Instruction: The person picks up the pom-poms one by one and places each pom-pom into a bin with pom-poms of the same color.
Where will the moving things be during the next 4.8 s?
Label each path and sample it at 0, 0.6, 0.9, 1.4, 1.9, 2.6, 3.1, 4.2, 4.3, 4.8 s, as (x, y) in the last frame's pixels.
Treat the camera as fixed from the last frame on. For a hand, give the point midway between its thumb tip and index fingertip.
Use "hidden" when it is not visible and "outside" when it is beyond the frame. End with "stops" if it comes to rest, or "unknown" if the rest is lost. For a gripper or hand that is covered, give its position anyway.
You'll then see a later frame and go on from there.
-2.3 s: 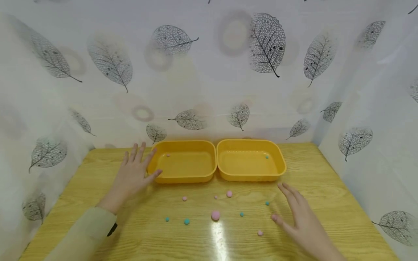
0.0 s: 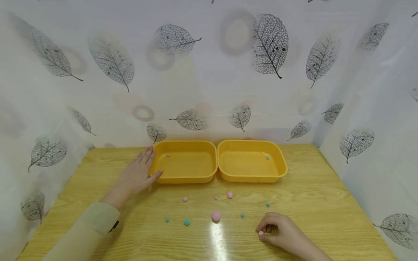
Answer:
small pink pom-pom: (261, 233) (251, 214) (244, 197) (232, 177) (219, 162) (209, 147) (204, 146) (199, 173) (199, 173) hidden
right hand: (257, 235) (248, 214) (241, 198) (230, 179) (218, 162) (208, 147) (203, 146) (203, 147) (204, 147) (214, 155)

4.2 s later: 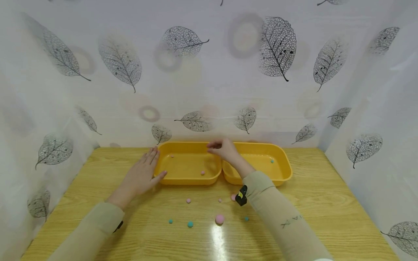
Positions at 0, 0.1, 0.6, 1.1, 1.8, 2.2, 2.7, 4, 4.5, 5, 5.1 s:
medium pink pom-pom: (233, 197) (233, 197) (233, 197) (233, 197) (233, 197) (233, 197) (233, 197) (235, 199) (231, 189) (222, 166) (220, 163)
right hand: (208, 149) (208, 148) (218, 157) (229, 173) (238, 193) (238, 198) (236, 197) (233, 200) (228, 190) (221, 167) (218, 164)

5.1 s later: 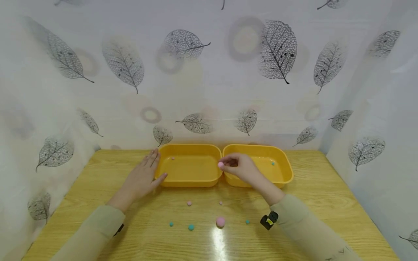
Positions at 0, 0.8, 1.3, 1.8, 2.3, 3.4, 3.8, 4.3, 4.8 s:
medium pink pom-pom: (221, 165) (209, 152) (208, 154) (197, 175) hidden hidden hidden hidden hidden
right hand: (219, 165) (207, 152) (206, 153) (207, 154) (209, 155) (217, 180) (221, 188) (223, 197) (222, 200)

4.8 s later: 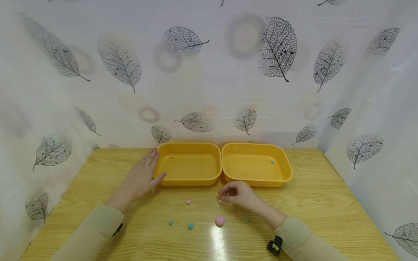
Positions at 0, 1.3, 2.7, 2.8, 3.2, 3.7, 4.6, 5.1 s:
tiny pink pom-pom: (220, 202) (221, 201) (220, 197) (219, 196) (215, 186) (211, 171) (210, 153) (210, 154)
right hand: (220, 198) (218, 203) (218, 198) (217, 198) (215, 188) (210, 173) (209, 154) (208, 154)

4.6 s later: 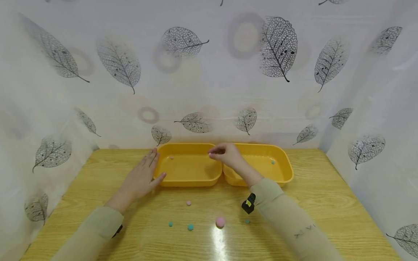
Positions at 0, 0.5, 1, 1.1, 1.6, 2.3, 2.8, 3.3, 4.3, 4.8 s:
tiny pink pom-pom: (210, 154) (210, 155) (201, 171) stops
right hand: (209, 155) (209, 155) (209, 156) (209, 156) (209, 158) (208, 174) (211, 190) (216, 205) (216, 221) (217, 226)

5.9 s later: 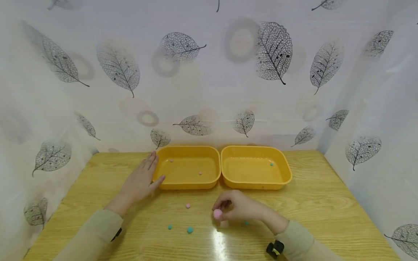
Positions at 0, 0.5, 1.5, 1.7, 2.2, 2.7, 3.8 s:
large pink pom-pom: (217, 213) (212, 202) (204, 172) (204, 166) (207, 159) (207, 159) (206, 172)
right hand: (215, 216) (209, 204) (202, 174) (203, 168) (204, 160) stops

